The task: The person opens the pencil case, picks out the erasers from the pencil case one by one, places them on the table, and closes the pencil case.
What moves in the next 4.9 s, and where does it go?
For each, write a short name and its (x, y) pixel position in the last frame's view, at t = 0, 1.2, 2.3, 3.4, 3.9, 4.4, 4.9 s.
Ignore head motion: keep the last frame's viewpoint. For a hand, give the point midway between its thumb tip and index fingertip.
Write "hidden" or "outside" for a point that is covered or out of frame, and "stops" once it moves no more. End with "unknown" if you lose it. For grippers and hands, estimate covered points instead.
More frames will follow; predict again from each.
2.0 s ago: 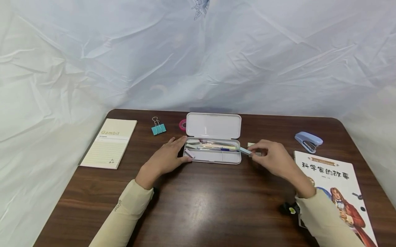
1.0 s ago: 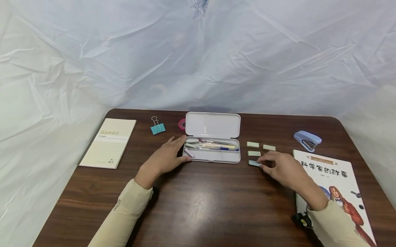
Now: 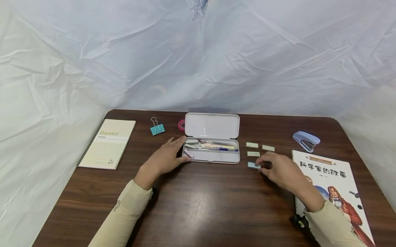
light purple eraser: (189, 154) (189, 154) (189, 154) (187, 154) (187, 153) (196, 153) (236, 157)
right hand: (259, 169) (213, 155) (192, 155) (190, 156) (191, 156) (200, 155) (241, 160)

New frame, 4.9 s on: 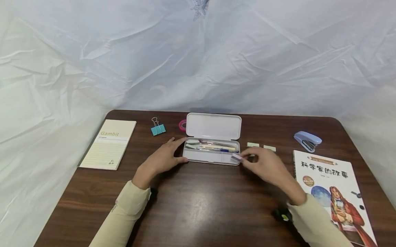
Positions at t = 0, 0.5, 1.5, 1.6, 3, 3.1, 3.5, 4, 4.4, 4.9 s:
light purple eraser: (238, 157) (269, 165) (272, 166) (271, 166) hidden hidden (272, 169) stops
right hand: (242, 160) (276, 167) (279, 169) (278, 170) (261, 164) (252, 160) (215, 148) (197, 141) stops

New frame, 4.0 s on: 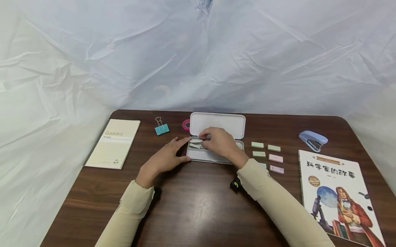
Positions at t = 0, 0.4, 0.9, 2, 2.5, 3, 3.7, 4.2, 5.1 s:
white eraser: (196, 141) (197, 141) (198, 141) (248, 153) (260, 167) (261, 171) (261, 175) stops
right hand: (201, 141) (200, 142) (202, 142) (253, 155) (265, 170) (266, 174) (266, 179) stops

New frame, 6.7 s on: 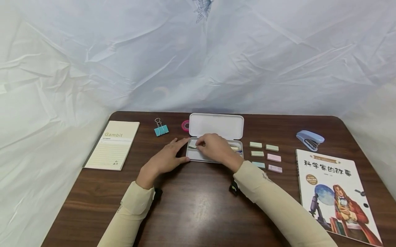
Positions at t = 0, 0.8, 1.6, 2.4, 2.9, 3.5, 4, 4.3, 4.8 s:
pale green eraser: (193, 146) (192, 147) (192, 147) (194, 146) (200, 147) (222, 151) (254, 163) (270, 171) (277, 175)
right hand: (197, 147) (195, 148) (195, 147) (197, 147) (204, 149) (228, 155) (260, 165) (277, 175) (283, 180)

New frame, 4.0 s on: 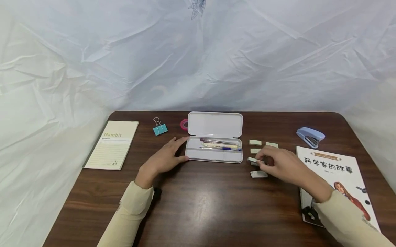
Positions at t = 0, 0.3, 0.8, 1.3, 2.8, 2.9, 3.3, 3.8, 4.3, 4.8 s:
pale green eraser: (254, 161) (270, 169) (276, 173) (277, 175) stops
left hand: (190, 147) (190, 147) (190, 147) (190, 147) (190, 147) (191, 146) (189, 136) (190, 124) (191, 119) (192, 133)
right hand: (259, 163) (276, 173) (283, 178) (283, 179) (274, 173) (269, 164) (254, 139) (245, 123) (243, 119) (242, 135)

